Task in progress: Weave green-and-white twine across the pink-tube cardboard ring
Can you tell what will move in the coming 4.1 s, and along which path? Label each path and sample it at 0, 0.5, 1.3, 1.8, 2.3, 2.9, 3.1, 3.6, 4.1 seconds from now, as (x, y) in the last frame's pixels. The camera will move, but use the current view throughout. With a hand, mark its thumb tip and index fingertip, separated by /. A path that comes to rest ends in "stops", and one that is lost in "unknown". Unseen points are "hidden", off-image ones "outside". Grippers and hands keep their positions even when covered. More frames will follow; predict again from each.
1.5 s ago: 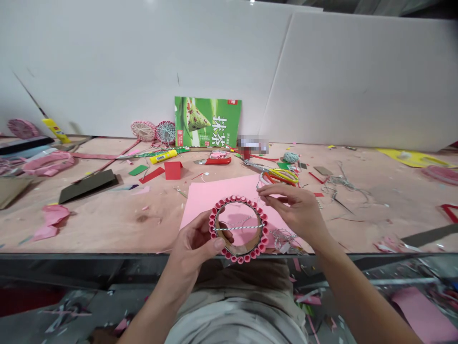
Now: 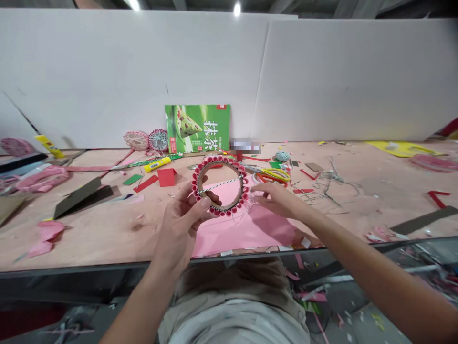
pink-tube cardboard ring: (220, 185) (223, 185) (224, 179) (224, 184) (240, 208) (220, 216) (221, 219) (232, 224) (234, 223)
green-and-white twine: (240, 178) (244, 177) (245, 170) (244, 177) (261, 199) (243, 211) (245, 214) (251, 215) (248, 221)
left hand: (213, 196)/(207, 182) (217, 193)/(212, 182) (217, 189)/(211, 178) (217, 191)/(211, 181) (229, 216)/(225, 201) (211, 224)/(212, 215) (211, 224)/(210, 218) (225, 230)/(223, 215) (230, 231)/(223, 212)
right hand: (258, 194)/(253, 190) (274, 201)/(283, 210) (254, 189)/(250, 193) (254, 201)/(254, 203) (250, 234)/(252, 238) (260, 224)/(256, 223) (261, 225)/(257, 224) (262, 227)/(266, 214) (259, 228)/(259, 227)

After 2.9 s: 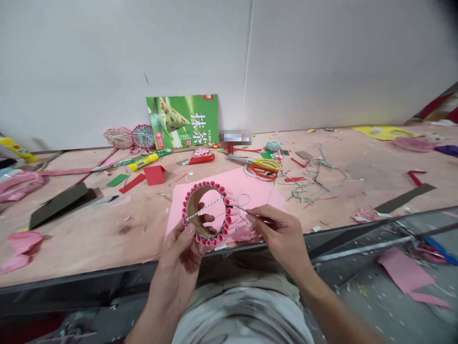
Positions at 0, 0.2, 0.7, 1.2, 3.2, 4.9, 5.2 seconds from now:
pink-tube cardboard ring: (208, 213) (208, 216) (221, 220) (223, 219) (216, 213) (207, 213) (196, 209)
green-and-white twine: (233, 205) (234, 209) (240, 209) (237, 215) (239, 213) hidden hidden
left hand: (198, 222)/(199, 213) (198, 223)/(198, 216) (212, 227)/(212, 212) (219, 227)/(211, 209) (208, 221)/(198, 204) (198, 221)/(188, 203) (190, 217)/(181, 202)
right hand: (250, 217)/(246, 216) (250, 218)/(247, 217) (251, 220)/(255, 207) (248, 222)/(248, 220) (302, 217)/(289, 210) unknown

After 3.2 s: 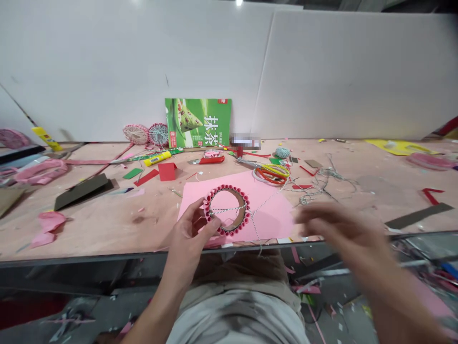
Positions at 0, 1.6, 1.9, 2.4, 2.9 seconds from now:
pink-tube cardboard ring: (227, 209) (219, 208) (209, 203) (208, 204) (215, 206)
left hand: (220, 216)/(209, 199) (210, 214)/(200, 197) (204, 210)/(195, 196) (202, 208)/(194, 197) (209, 212)/(201, 198)

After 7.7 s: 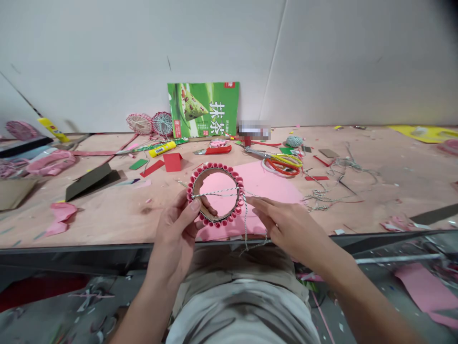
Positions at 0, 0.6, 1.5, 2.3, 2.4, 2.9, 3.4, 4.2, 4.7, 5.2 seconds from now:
pink-tube cardboard ring: (216, 195) (220, 200) (225, 202) (210, 194) (207, 193) (213, 193) (202, 185) (210, 190) (206, 188) (200, 189)
green-and-white twine: (243, 197) (243, 201) (247, 200) (242, 194) (244, 191) (244, 197) (253, 187) (246, 197) (259, 185) (257, 191)
left hand: (203, 199)/(203, 193) (205, 204)/(203, 198) (209, 204)/(212, 199) (190, 201)/(194, 195) (188, 200)/(192, 194) (192, 201)/(198, 193) (181, 197)/(183, 188) (189, 198)/(193, 188) (184, 198)/(186, 189) (180, 198)/(179, 192)
right hand: (262, 211)/(243, 200) (244, 205)/(247, 210) (245, 209)/(248, 221) (259, 202)/(256, 208) (271, 201)/(267, 206) (239, 203)/(240, 214) (295, 189)/(292, 190) (245, 196)/(248, 209) (295, 188)/(298, 196) unknown

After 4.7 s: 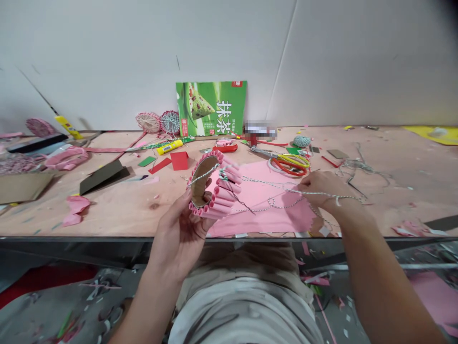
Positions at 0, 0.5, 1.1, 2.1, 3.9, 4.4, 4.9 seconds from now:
pink-tube cardboard ring: (213, 184) (207, 185) (203, 178) (209, 165) (210, 60) (203, 53) (253, 29)
green-and-white twine: (265, 183) (262, 190) (259, 200) (247, 206) hidden hidden hidden
left hand: (191, 194)/(194, 185) (188, 193)/(188, 188) (187, 185)/(190, 177) (190, 174)/(196, 165) (191, 67)/(187, 60) (184, 54)/(179, 51) (225, 39)/(231, 33)

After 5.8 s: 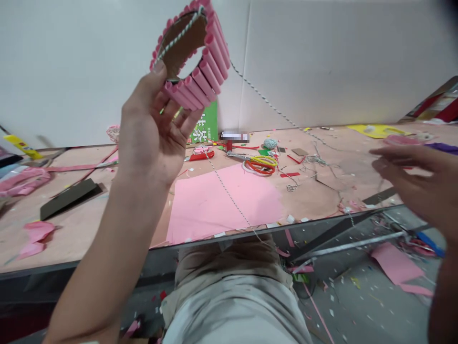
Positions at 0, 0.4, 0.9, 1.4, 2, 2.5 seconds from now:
pink-tube cardboard ring: (190, 54) (237, 136) (239, 179) (217, 170) (224, 166) (221, 162)
green-and-white twine: hidden (253, 122) (255, 173) (266, 180) (255, 200) (242, 157)
left hand: (163, 66)/(166, 57) (214, 139)/(224, 133) (223, 181)/(226, 178) (194, 176)/(200, 170) (206, 171)/(210, 166) (195, 172)/(198, 166)

